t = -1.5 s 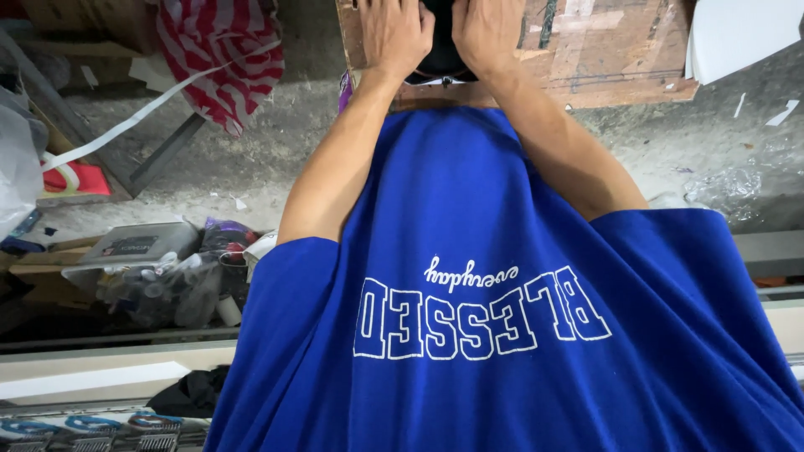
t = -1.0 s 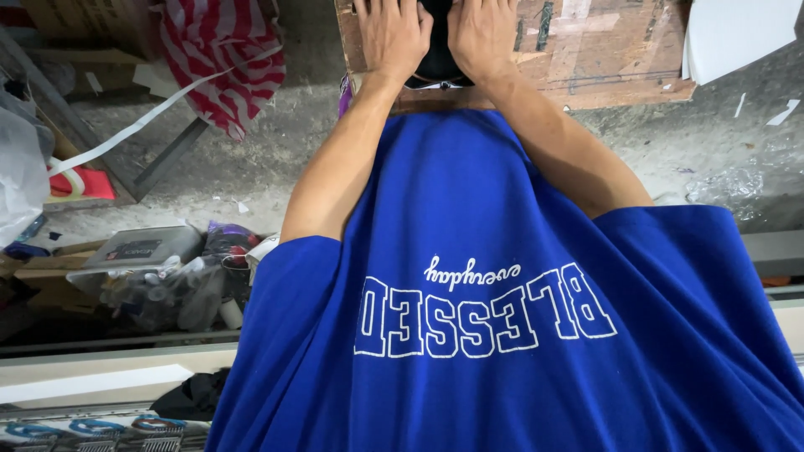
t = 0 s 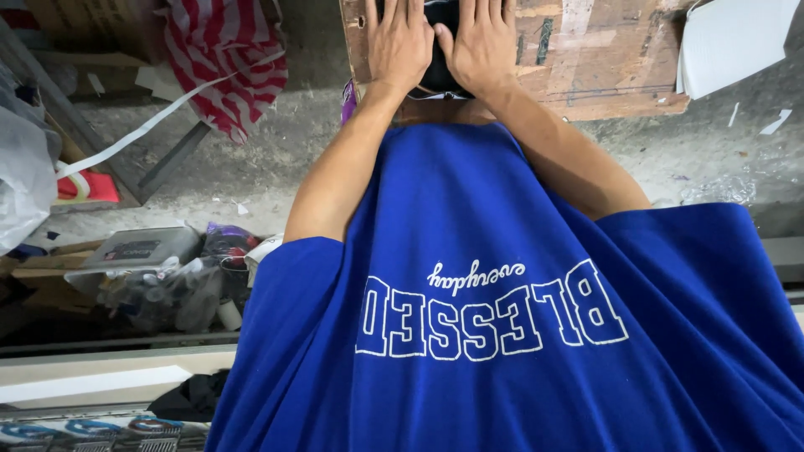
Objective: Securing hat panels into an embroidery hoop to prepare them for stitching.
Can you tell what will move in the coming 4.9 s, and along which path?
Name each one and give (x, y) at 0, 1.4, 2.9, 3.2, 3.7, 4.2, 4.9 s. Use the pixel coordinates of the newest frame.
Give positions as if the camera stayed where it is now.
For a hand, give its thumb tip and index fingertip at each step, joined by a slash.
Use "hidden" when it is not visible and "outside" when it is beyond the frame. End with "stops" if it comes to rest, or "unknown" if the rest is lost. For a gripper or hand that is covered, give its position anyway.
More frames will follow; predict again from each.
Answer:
black hat panel: (438, 53) (437, 59) (448, 51) (451, 53) (450, 54) (454, 54) (456, 57)
brown embroidery hoop ring: (438, 40) (438, 48) (580, 42) (580, 42) (580, 42) (580, 42) (577, 48)
left hand: (427, 20)/outside (427, 12)/outside (432, 53)/(440, 34) (436, 71)/(441, 21) (438, 86)/(442, 18) (438, 90)/(440, 19) (452, 53)/(442, 8)
right hand: (435, 22)/outside (438, 23)/outside (466, 53)/(454, 39) (460, 74)/(461, 22) (455, 88)/(458, 17) (510, 51)/(554, 5) (588, 61)/(595, 53)

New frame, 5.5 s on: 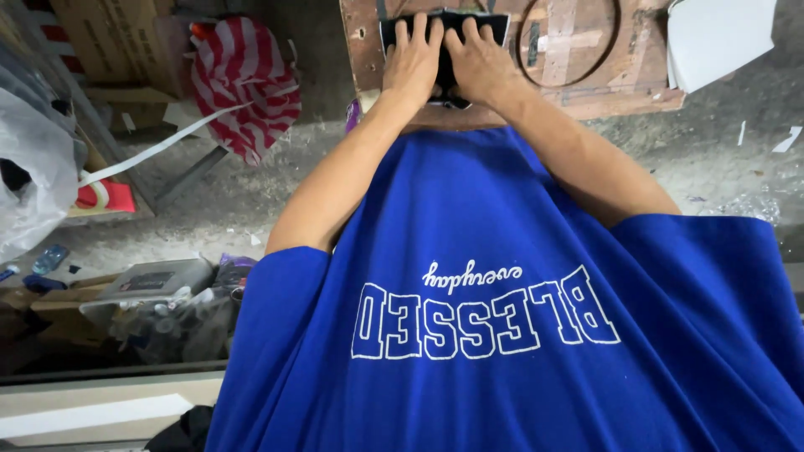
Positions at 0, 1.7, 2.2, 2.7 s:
left hand: (422, 76)/(435, 23) (431, 37)/outside (424, 12)/(427, 6) (430, 37)/(436, 13)

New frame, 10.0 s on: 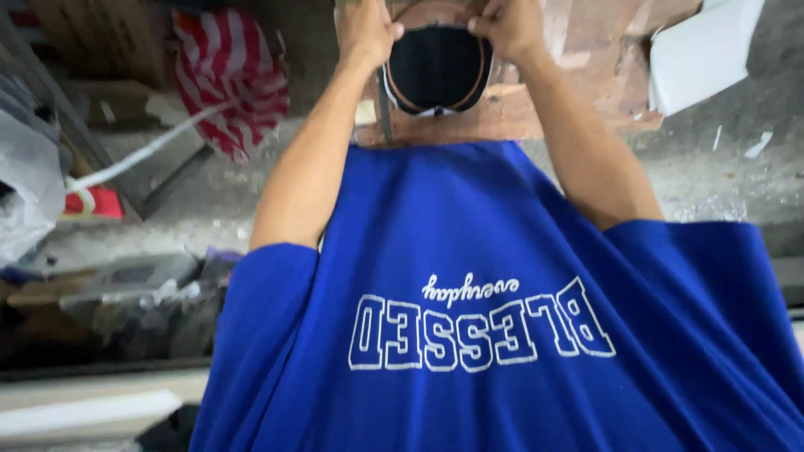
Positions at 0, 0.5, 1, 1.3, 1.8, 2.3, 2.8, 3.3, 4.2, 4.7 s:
black hat panel: (436, 68) (435, 71) (438, 63) (437, 80) (434, 73) (438, 73) (418, 82) (427, 74) stops
brown embroidery hoop ring: (435, 55) (434, 60) (437, 54) (435, 71) (434, 69) (436, 60) (429, 71) (433, 64) stops
left hand: (402, 28)/(385, 37) (401, 99)/(389, 103) (403, 93)/(386, 93) (409, 124)/(414, 103) (425, 115)/(423, 121) (402, 84)/(406, 69) (383, 58)/(383, 64) (389, 53)/(380, 43) (386, 53)/(379, 55) (388, 44)/(382, 50)
right hand: (471, 27)/(485, 27) (477, 90)/(491, 61) (477, 87)/(494, 57) (473, 108)/(469, 90) (448, 110)/(454, 115) (444, 109)/(447, 88) (416, 72)/(433, 29) (393, 78)/(411, 3) (398, 66)/outside (386, 83)/outside

